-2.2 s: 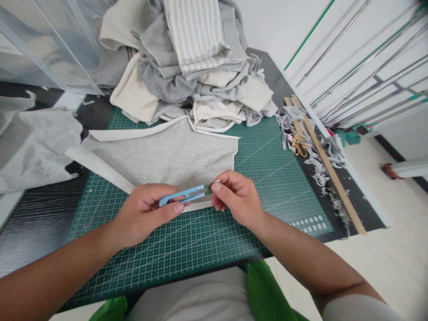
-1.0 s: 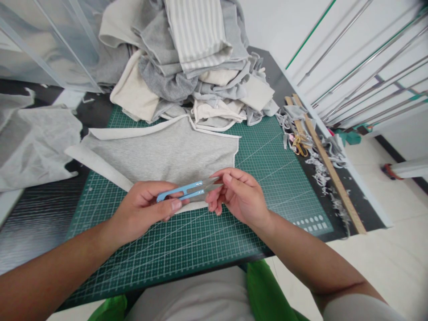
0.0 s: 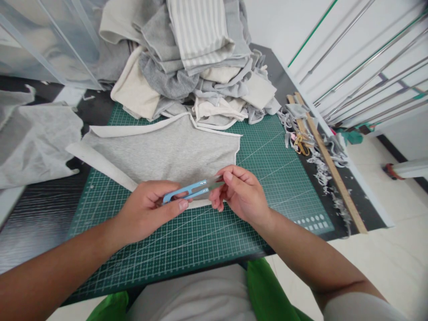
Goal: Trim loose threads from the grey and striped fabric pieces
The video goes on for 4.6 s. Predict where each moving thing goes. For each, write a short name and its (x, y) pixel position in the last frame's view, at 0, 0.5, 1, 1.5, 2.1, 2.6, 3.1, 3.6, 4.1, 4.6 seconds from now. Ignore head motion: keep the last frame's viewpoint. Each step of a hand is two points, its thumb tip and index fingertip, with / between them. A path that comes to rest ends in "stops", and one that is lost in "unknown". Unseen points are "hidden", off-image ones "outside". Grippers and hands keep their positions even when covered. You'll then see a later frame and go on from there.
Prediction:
blue thread snips: (192, 190) (201, 204) (214, 176) (207, 180) (208, 146) (208, 151) (209, 152) (200, 169) (210, 166) (214, 163)
grey fabric piece with curled white edges: (169, 155) (169, 155) (167, 157) (168, 157) (166, 142) stops
left hand: (188, 202)/(182, 210) (200, 217)/(197, 214) (190, 210)/(194, 212) (193, 218)/(203, 211) (187, 175)/(194, 175) (195, 178)/(194, 178) (195, 189)/(202, 180) (195, 190)/(202, 182) (192, 186)/(201, 178) (193, 188)/(198, 185)
right hand: (226, 171)/(218, 179) (201, 207)/(198, 209) (213, 181)/(206, 177) (211, 183)/(198, 177) (212, 151)/(203, 142) (211, 154)/(203, 147) (213, 154)/(206, 152) (204, 171)/(197, 170) (208, 170)/(206, 172) (212, 167)/(208, 169)

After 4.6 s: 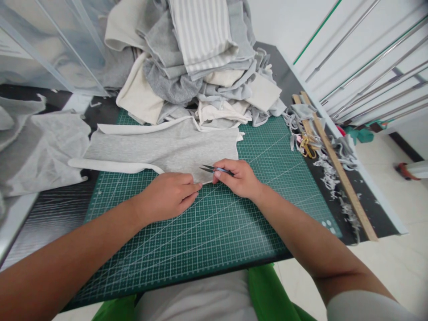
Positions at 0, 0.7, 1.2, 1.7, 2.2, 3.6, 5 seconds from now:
blue thread snips: (217, 169) (218, 177) (216, 181) (218, 181) (217, 178) (210, 182) (205, 184)
right hand: (215, 173)/(212, 175) (217, 173)/(235, 182) (218, 177)/(237, 184) (217, 172)/(233, 184) (218, 172)/(236, 180) (211, 175)/(224, 181) (206, 177)/(221, 180)

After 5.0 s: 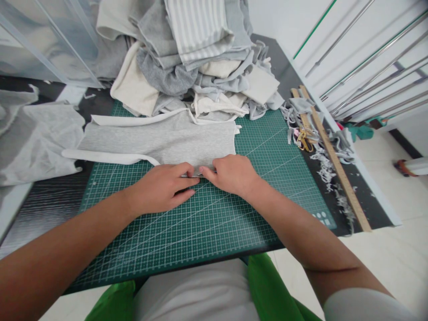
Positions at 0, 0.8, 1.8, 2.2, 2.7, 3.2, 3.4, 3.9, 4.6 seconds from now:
left hand: (192, 192)/(200, 182) (191, 188)/(198, 181) (190, 187)/(198, 181) (191, 187)/(198, 181) (190, 186)/(198, 183) (190, 185)/(195, 184) (190, 185)/(196, 184) (190, 185)/(194, 183) (187, 185)/(191, 186)

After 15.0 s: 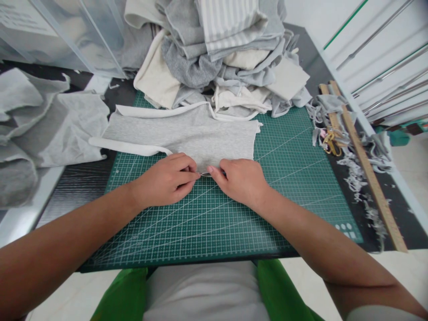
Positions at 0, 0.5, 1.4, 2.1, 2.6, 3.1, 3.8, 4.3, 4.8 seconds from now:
right hand: (210, 168)/(223, 173) (217, 167)/(227, 181) (212, 165)/(222, 179) stops

